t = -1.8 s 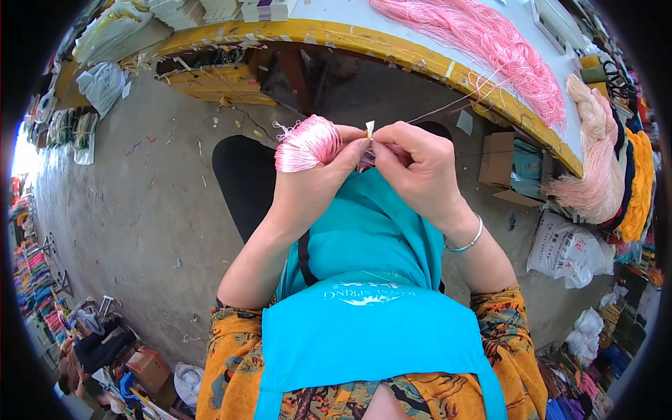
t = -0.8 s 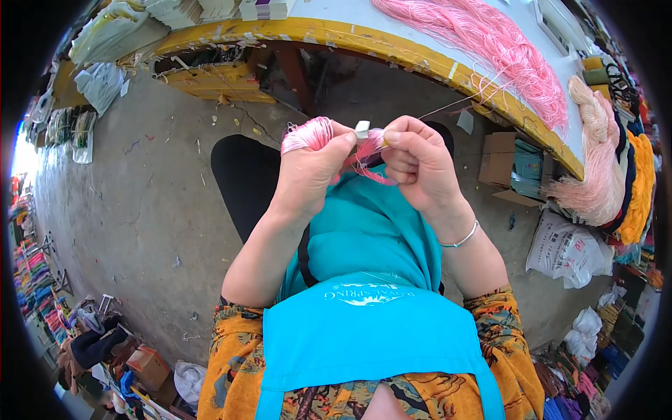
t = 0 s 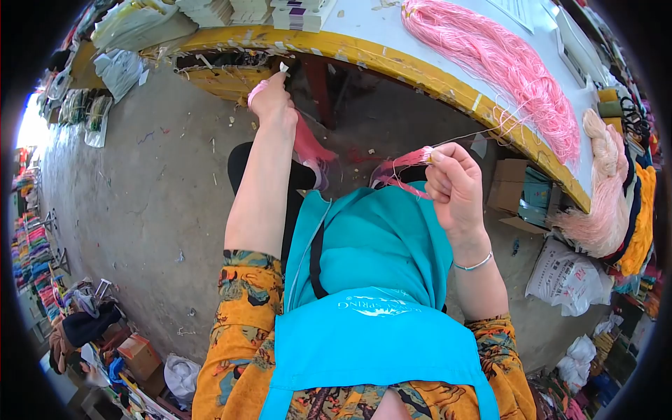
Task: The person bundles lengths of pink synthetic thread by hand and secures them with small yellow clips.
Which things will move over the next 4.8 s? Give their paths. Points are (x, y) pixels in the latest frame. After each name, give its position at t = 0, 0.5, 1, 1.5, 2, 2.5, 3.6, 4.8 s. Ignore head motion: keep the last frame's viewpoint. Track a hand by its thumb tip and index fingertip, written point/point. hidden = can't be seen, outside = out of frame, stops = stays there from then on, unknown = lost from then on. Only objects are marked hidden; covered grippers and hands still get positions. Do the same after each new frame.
thick pink thread bundle: (299, 131) (302, 107) (363, 137) (361, 145) (366, 159) (356, 153) (362, 168) (351, 160)
thin pink thread skein: (407, 160) (412, 153) (417, 149) (409, 168) (410, 176) (399, 176) (402, 186) (399, 173)
left hand: (284, 73)/(282, 77) (284, 58)/(282, 65) (402, 153)/(416, 127) (392, 152)/(395, 169) (393, 163)/(392, 189) (390, 157)/(383, 182) (393, 183)/(386, 183) (388, 164)/(383, 176)
right hand: (439, 154)/(439, 158) (445, 144)/(445, 147) (436, 143)/(434, 148) (421, 174)/(415, 177) (430, 171)/(417, 169) (416, 183)/(407, 188) (406, 187)/(408, 189) (416, 170)/(408, 178)

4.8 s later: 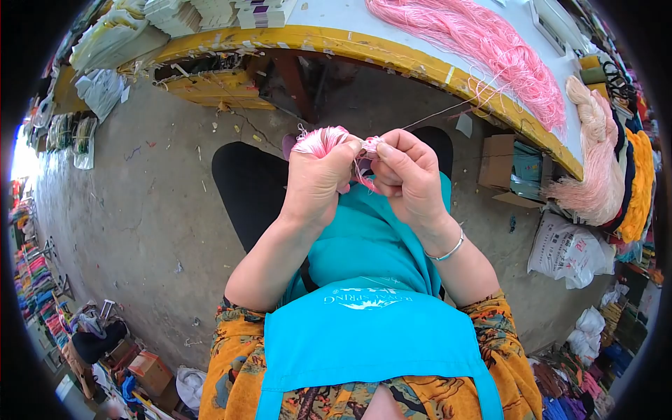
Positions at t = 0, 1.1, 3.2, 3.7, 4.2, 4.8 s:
thick pink thread bundle: (319, 142) (238, 79) hidden (351, 211) (127, 199) (80, 231)
thin pink thread skein: (370, 148) (378, 133) hidden (389, 152) hidden hidden
left hand: (357, 141)/(353, 153) (257, 61)/(250, 71) unknown
right hand: (386, 144)/(379, 153) (418, 126)/(409, 130) unknown

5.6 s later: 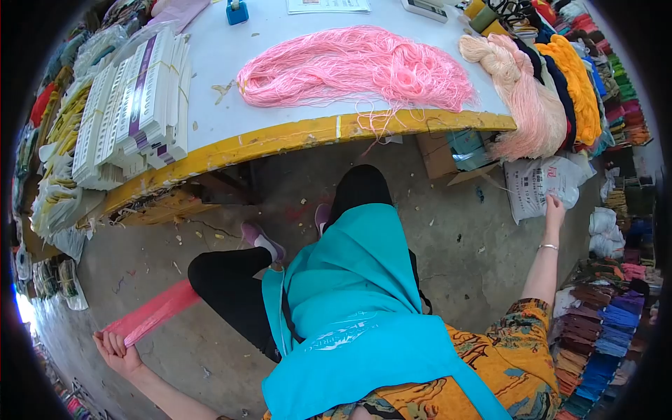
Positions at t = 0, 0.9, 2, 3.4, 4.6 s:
thick pink thread bundle: (152, 313) (166, 331) (169, 345) (209, 318) (235, 285)
thin pink thread skein: hidden (408, 76) hidden (264, 301) (270, 237)
left hand: (94, 337)/(96, 334) (111, 356)/(112, 353) (110, 385)/(95, 361) (236, 287)/(242, 265) (268, 256)/(274, 229)
right hand: (552, 189)/(550, 190) (419, 73)/(425, 75) unknown

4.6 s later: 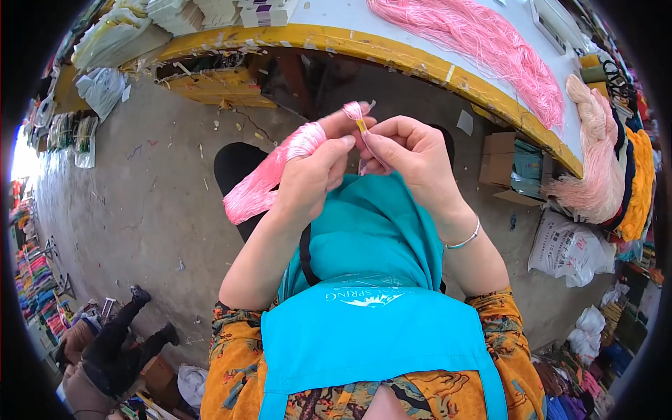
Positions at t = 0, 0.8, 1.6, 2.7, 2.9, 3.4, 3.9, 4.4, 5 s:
thick pink thread bundle: (289, 155) (273, 155) (295, 165) (296, 166) (292, 168) (297, 174) (303, 197) (296, 180) (310, 182)
thin pink thread skein: (359, 121) (372, 125) (360, 134) (367, 151) (366, 160) (371, 166) (376, 171) (376, 147) (381, 138)
left hand: (348, 138)/(365, 117) (326, 128)/(329, 119) (364, 153)/(367, 126) (361, 153)/(368, 157) (355, 153)/(361, 163) (359, 163)/(363, 173) (354, 174)/(359, 184) (350, 154)/(367, 145) (364, 183)/(369, 139)
right hand: (372, 139)/(365, 137) (401, 124)/(388, 121) (374, 152)/(367, 149) (377, 148)/(372, 151) (377, 145)/(370, 160) (359, 149)/(369, 166) (374, 123)/(382, 139) (373, 154)/(370, 152) (379, 149)/(377, 144)

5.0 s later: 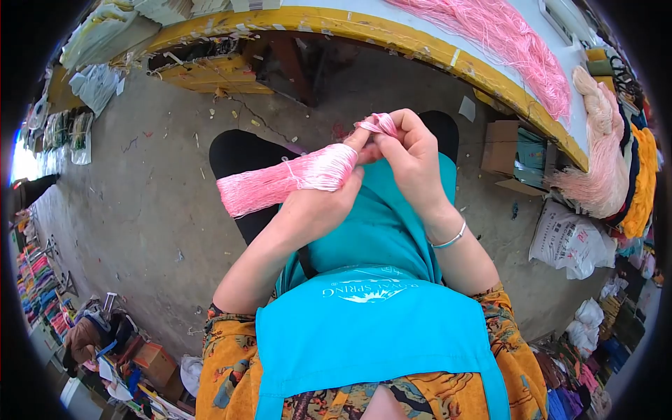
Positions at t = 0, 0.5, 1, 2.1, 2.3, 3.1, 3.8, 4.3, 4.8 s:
thick pink thread bundle: (304, 173) (281, 156) (295, 159) (294, 160) (295, 159) (295, 155) (270, 130) (208, 89) (214, 80)
thin pink thread skein: (381, 125) (371, 143) (388, 151) (376, 156) (374, 159) (369, 164) (388, 146) (377, 140) (380, 126)
small white tape scrap: hidden hidden hidden hidden hidden (364, 161) (339, 113) hidden hidden
left hand: (363, 174)/(369, 126) (352, 150)/(370, 119) (358, 150)/(359, 149) (366, 158)/(367, 151) (366, 161)/(368, 156) (359, 160)/(354, 162) (326, 115)/(326, 117) (235, 44)/(234, 48) (245, 43)/(244, 47)
right hand: (379, 137)/(377, 131) (391, 136)/(379, 157) (390, 152)/(380, 140) (379, 161)/(374, 160) (381, 167)/(378, 167) (380, 171)/(377, 174) (420, 132)/(409, 144) (414, 133)/(403, 143) (418, 110)/(407, 121)

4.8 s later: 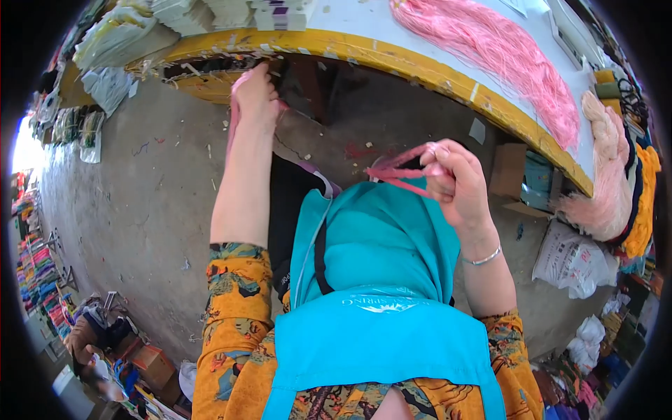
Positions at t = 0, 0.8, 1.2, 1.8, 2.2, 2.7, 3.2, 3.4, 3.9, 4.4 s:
thick pink thread bundle: (236, 100) (347, 170) (337, 179) (342, 188) (344, 193) (347, 193) (344, 190) (343, 188) (353, 187) (353, 186)
thin pink thread skein: (404, 166) (423, 172) (424, 182) (422, 185) (418, 187) (417, 185) (417, 186) (416, 185) (408, 191) (407, 186)
left hand: (268, 63)/(267, 67) (403, 183)/(401, 185) (394, 182)/(396, 175) (398, 193)/(402, 181) (399, 197)/(400, 181) (399, 196)/(402, 184) (398, 191)/(396, 182) (396, 189)/(397, 180) (396, 198)/(396, 193) (393, 189)/(393, 192)
right hand: (441, 152)/(430, 162) (428, 192)/(420, 187) (428, 185)/(420, 190) (424, 187)/(416, 194) (416, 192)/(406, 196) (417, 192)/(407, 191) (411, 190)/(407, 191) (410, 190)/(407, 190) (408, 200)/(412, 204) (406, 193)/(409, 202)

